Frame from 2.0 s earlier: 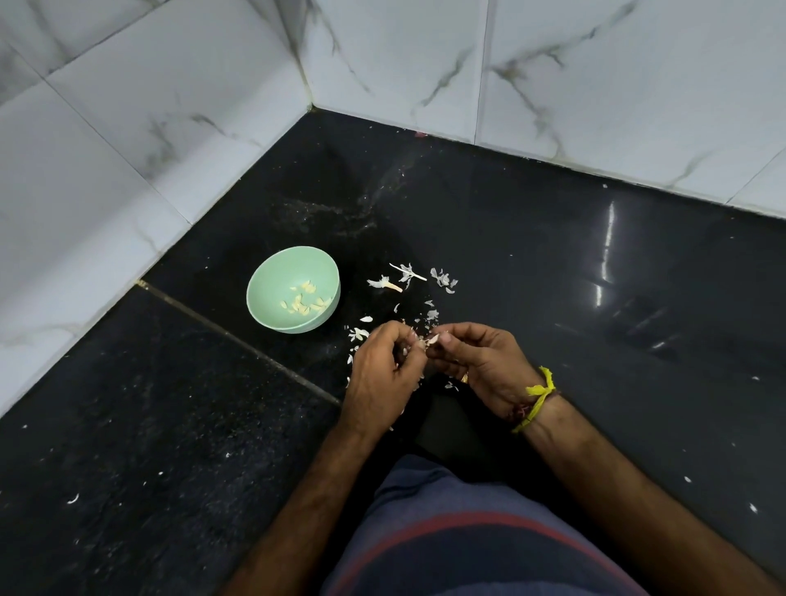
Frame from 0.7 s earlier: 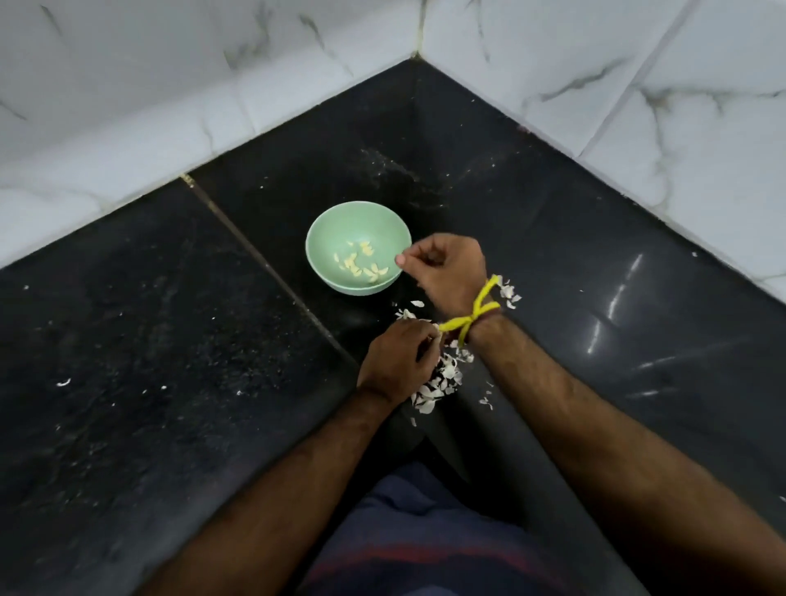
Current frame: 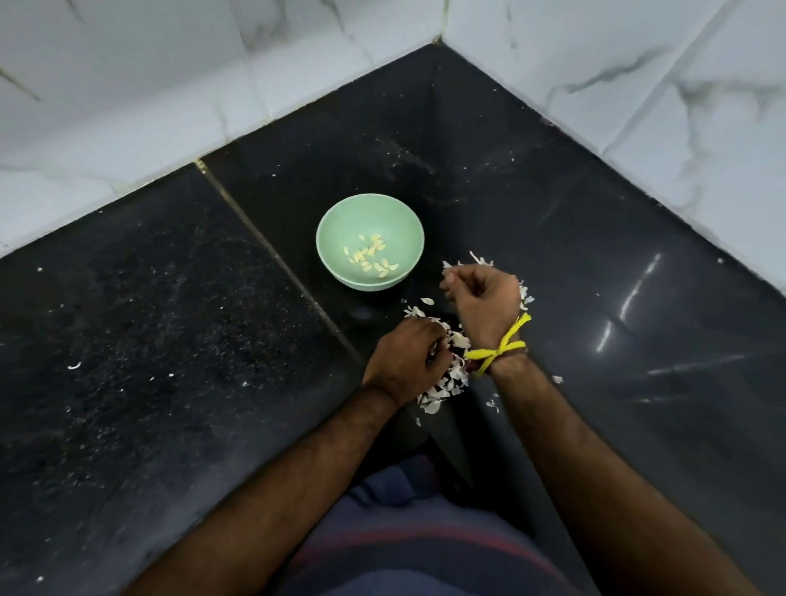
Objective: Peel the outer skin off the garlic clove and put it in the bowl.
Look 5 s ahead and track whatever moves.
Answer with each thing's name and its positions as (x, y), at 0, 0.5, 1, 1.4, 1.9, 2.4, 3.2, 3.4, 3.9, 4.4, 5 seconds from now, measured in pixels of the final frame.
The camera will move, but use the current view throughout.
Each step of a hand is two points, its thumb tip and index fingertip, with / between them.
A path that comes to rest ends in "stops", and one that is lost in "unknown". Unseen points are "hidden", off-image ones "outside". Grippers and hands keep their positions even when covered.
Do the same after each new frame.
small garlic clove: hidden hidden hidden hidden (507, 345) (487, 350) (498, 339) (492, 347) (494, 365) (485, 362) (483, 368)
left hand: (441, 344)/(438, 342) (463, 334)/(450, 341) (458, 334)/(452, 333) (459, 330)/(456, 330) (475, 336)/(478, 320) (486, 356)/(486, 351) (493, 340)/(498, 352) (489, 339)/(477, 360) (488, 365)/(484, 365) (477, 361)/(477, 359) (479, 366)/(476, 371)
right hand: (450, 277)/(442, 274) (547, 335)/(542, 335) (519, 303)/(518, 306) (519, 297)/(520, 303) (508, 347)/(516, 342) (493, 351)/(500, 346) (504, 339)/(502, 337) (525, 339)/(526, 337) (519, 367)/(527, 367) (520, 372)/(516, 371) (516, 377)/(513, 373)

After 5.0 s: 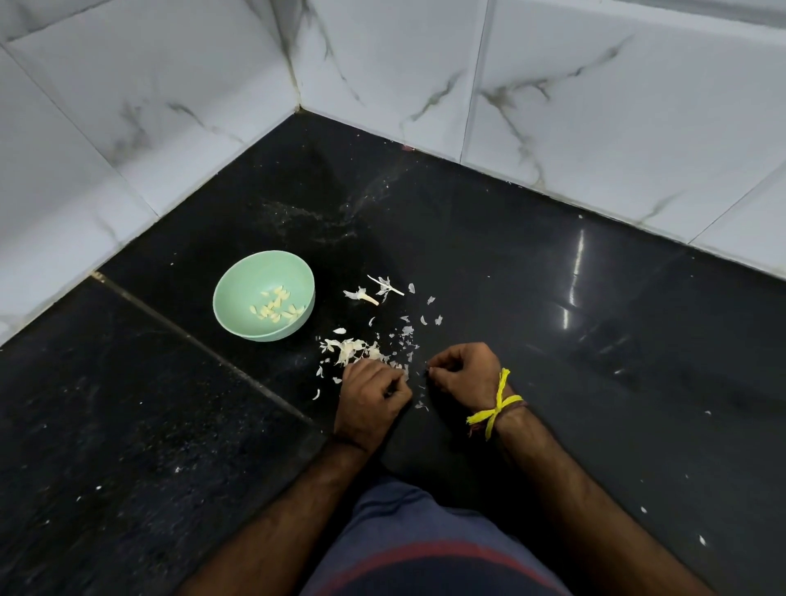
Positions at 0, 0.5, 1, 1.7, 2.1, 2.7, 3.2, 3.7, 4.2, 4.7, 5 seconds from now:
small garlic clove: (404, 375) (410, 369) (405, 371) (405, 362) (405, 363) (405, 363) (409, 370) (432, 360) (425, 362) (417, 356) (411, 347)
left hand: (399, 374)/(399, 379) (401, 368)/(397, 363) (400, 372)/(398, 370) (399, 368)/(403, 359) (398, 369)/(400, 360) (399, 367)/(399, 362) (406, 370)/(403, 370) (427, 367)/(425, 360) (422, 368)/(424, 362) (410, 359)/(413, 367) (407, 351)/(410, 360)
right hand: (432, 372)/(427, 369) (432, 377)/(428, 379) (426, 375)/(423, 372) (430, 380)/(429, 383) (426, 375)/(431, 379) (431, 371)/(435, 359) (431, 370)/(430, 372) (432, 359)/(430, 369) (428, 359)/(423, 374) (422, 348)/(425, 356) (413, 355)/(409, 345)

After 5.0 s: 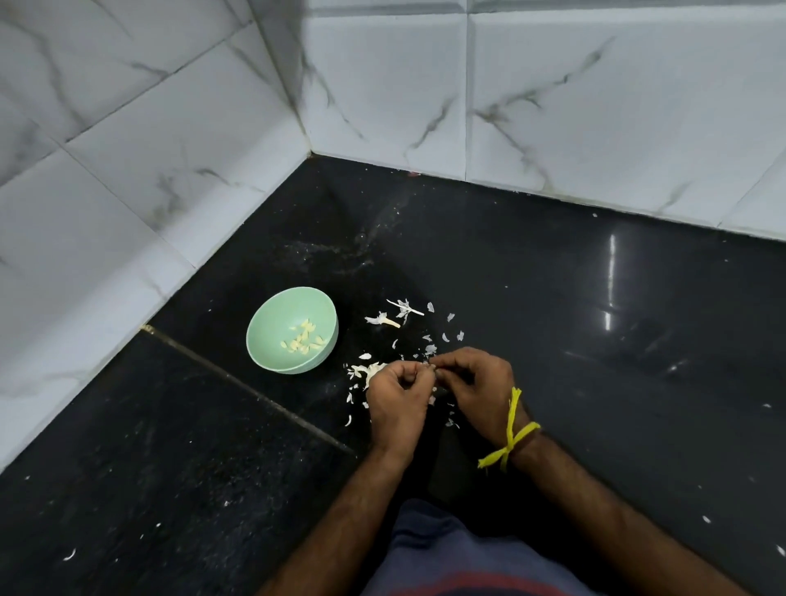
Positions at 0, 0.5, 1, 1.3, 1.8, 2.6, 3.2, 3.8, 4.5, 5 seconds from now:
small garlic clove: (432, 365) (439, 364) (437, 367) (438, 367) (436, 371) (443, 377) (438, 370) (440, 380) (379, 353) hidden
left hand: (429, 369)/(433, 378) (433, 367)/(435, 379) (435, 370)/(437, 365) (438, 373)/(438, 372) (435, 375)/(435, 373) (437, 384)/(439, 382) (439, 376)/(442, 387) (435, 384)/(440, 392) (386, 389)/(383, 404) (386, 392)/(383, 395)
right hand: (436, 372)/(431, 364) (447, 360)/(441, 360) (443, 369)/(437, 368) (441, 368)/(438, 368) (441, 374)/(439, 368) (445, 380)/(443, 374) (441, 371)/(441, 375) (445, 383)/(443, 380) (386, 352)/(379, 348) (319, 301)/(298, 303)

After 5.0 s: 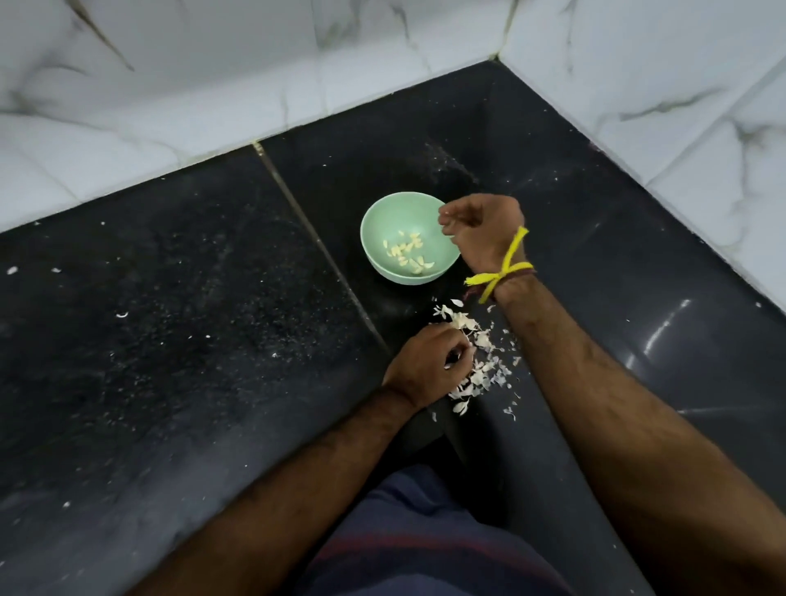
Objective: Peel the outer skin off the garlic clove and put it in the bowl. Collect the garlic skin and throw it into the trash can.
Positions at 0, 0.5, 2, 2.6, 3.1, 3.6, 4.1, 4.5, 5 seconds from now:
pile of papery garlic skins: (478, 355) (478, 355) (478, 355) (478, 355) (506, 362) (499, 357) (511, 360) (512, 348) (499, 349)
left hand: (467, 349)/(462, 350) (459, 350)/(465, 351) (460, 333)/(457, 333) (469, 347)/(464, 343) (459, 336)/(461, 333) (449, 345)/(439, 325) (465, 339)/(470, 328) (471, 327)/(476, 320) (444, 324)/(434, 294)
right hand: (462, 228)/(442, 217) (541, 338)/(537, 328) (489, 310)/(475, 296) (490, 345)/(485, 348) (501, 354)/(501, 351) (503, 347)/(493, 339) (502, 332)/(506, 305) (500, 295)/(502, 269) (519, 353)/(544, 333)

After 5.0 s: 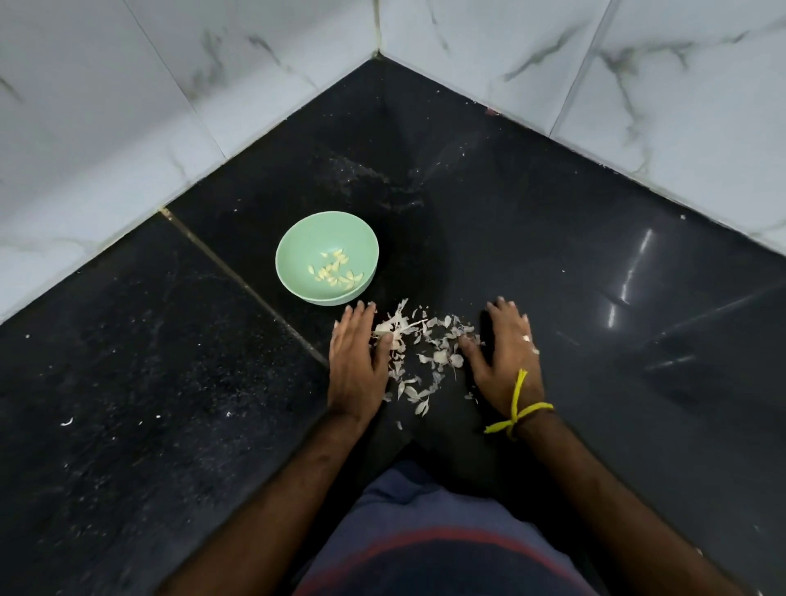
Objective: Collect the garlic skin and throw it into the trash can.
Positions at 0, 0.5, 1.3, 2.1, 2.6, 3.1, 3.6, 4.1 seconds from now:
pile of papery garlic skins: (420, 348) (407, 348) (406, 346) (385, 369) (432, 360) (377, 358) (396, 372) (399, 399)
left hand: (385, 331)/(370, 304) (332, 307)/(371, 298) (337, 311)/(359, 308) (351, 343)/(350, 326) (349, 345)/(355, 327) (353, 366)/(345, 336) (356, 364)/(353, 338) (335, 367)/(347, 345)
right hand: (464, 337)/(485, 309) (410, 376)/(433, 323) (404, 380)/(427, 328) (380, 335)/(374, 318) (436, 349)/(431, 343) (362, 352)/(377, 311) (405, 372)/(402, 351) (399, 405)/(387, 359)

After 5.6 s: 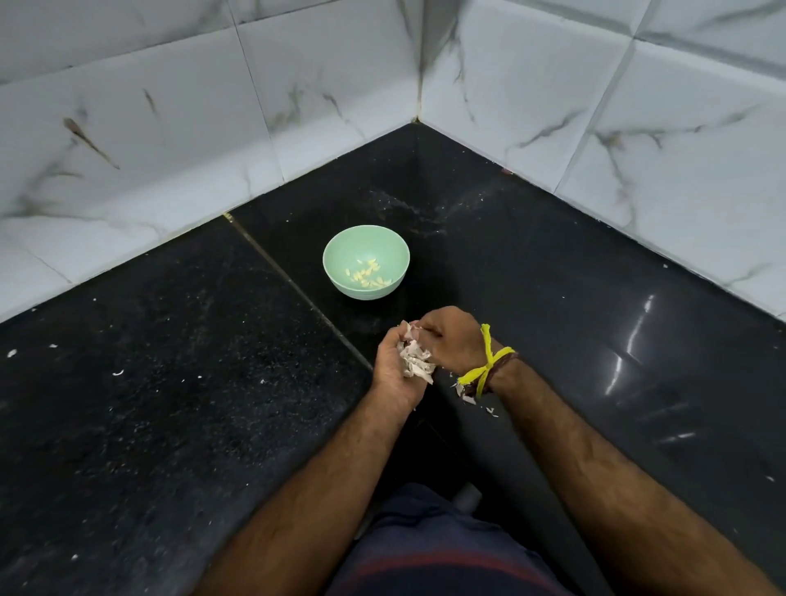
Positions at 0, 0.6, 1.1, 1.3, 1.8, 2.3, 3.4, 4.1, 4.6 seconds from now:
pile of papery garlic skins: (415, 359) (405, 353) (374, 359) (368, 358) (365, 360) (346, 355) (363, 353) (373, 356) (396, 352)
left hand: (412, 327)/(426, 329) (408, 330)/(429, 325) (354, 325)/(384, 330) (353, 336)/(377, 329) (344, 335)/(369, 332) (326, 337)/(349, 327) (363, 323)/(367, 322) (365, 326)/(372, 328) (394, 321)/(399, 322)
right hand: (416, 330)/(422, 346) (414, 334)/(407, 330) (461, 357)/(481, 334) (423, 343)/(430, 317) (414, 382)/(442, 345) (374, 369)/(373, 347) (405, 364)/(396, 349) (401, 367)/(399, 355) (460, 343)/(466, 318)

